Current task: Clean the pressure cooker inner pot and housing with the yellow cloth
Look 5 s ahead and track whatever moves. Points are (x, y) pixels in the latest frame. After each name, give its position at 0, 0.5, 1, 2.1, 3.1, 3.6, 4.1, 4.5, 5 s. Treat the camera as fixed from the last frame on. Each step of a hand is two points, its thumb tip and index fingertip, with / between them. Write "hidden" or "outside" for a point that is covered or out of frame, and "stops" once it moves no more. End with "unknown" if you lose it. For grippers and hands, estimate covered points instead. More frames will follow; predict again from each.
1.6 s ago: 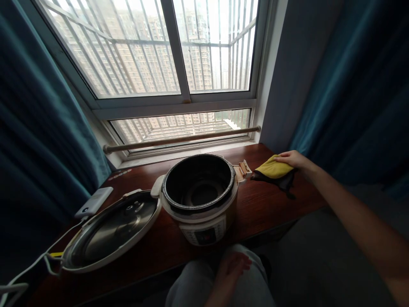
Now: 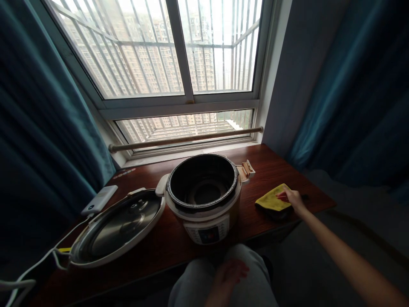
yellow cloth: (275, 200) (279, 200) (296, 202) stops
pressure cooker lid: (119, 227) (119, 227) (119, 227) (113, 229) hidden (181, 178) (202, 182) stops
right hand: (283, 186)/(278, 197) (266, 211)/(265, 200) (275, 204)/(275, 196) (135, 231)/(142, 227) (146, 262)/(140, 275) (247, 167)/(240, 163) (240, 180)/(238, 167) (241, 177)/(238, 167) (241, 177)/(239, 167)

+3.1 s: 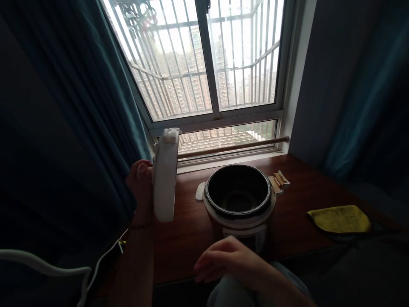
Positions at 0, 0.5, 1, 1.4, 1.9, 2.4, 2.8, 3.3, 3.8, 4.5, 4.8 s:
pressure cooker lid: hidden (226, 184) (241, 188) (244, 188) (243, 189) (242, 191) (241, 191) (241, 191) (240, 191) stops
pressure cooker body with inner pot: (240, 209) (240, 209) (240, 209) (240, 209) (240, 209) (240, 209) (240, 209) (240, 209) (240, 209) (247, 224) (245, 224)
right hand: (207, 251)/(200, 263) (286, 175)/(276, 172) (277, 188)/(273, 175) (276, 186)/(272, 176) (276, 186)/(272, 176) (274, 177)/(269, 173) (279, 170)/(274, 170) (282, 174)/(276, 172) (282, 173)/(274, 173) (281, 173)/(274, 172) (277, 172)/(273, 171)

